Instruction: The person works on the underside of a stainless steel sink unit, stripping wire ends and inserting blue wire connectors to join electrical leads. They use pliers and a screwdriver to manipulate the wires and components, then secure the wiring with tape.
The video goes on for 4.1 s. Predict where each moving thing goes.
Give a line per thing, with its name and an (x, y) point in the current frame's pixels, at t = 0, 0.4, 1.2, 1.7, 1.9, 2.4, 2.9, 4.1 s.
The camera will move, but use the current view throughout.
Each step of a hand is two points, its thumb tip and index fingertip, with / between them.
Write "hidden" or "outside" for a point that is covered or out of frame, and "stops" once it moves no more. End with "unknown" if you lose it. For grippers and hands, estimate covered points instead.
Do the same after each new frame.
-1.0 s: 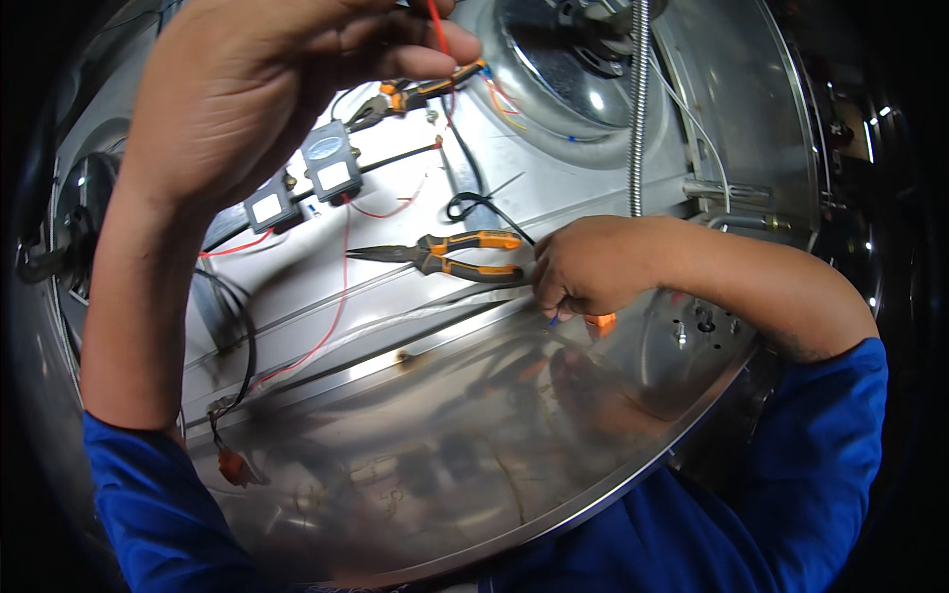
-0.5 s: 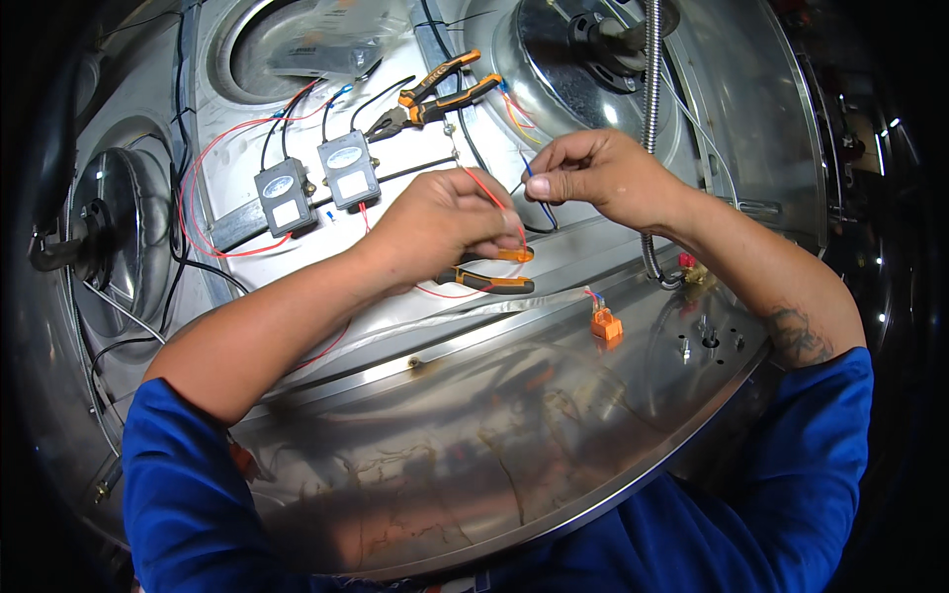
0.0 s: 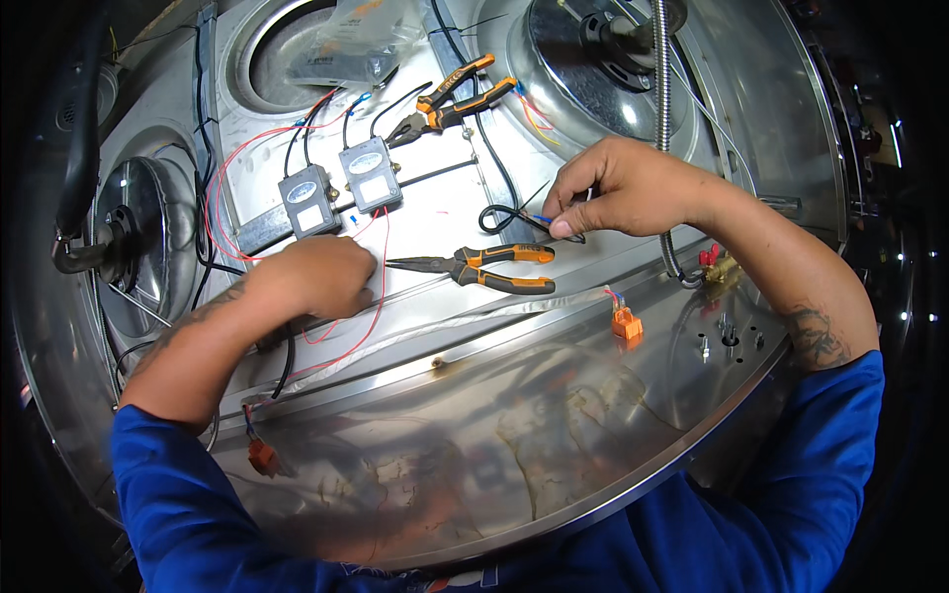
loose red wire: (322, 332) (327, 324) (449, 265) (550, 220) (571, 240) (575, 242) (560, 238) (474, 274)
short blue wire: (544, 221) (540, 204) (549, 211) (564, 173) (546, 164) (541, 167) (541, 185) hidden
left hand: (369, 301)/(347, 285) (370, 284)/(353, 267) (364, 290)/(351, 269) (555, 67)/(554, 87) (508, 104)/(523, 117) (518, 183)/(512, 171) (521, 191)/(529, 171) (382, 271)/(399, 251)
right hand: (558, 237)/(552, 223) (558, 224)/(546, 204) (565, 226)/(558, 205) (553, 154)/(554, 162) (546, 175)/(545, 183) (550, 179)/(541, 179) (551, 191)/(549, 199) (596, 283)/(587, 270)

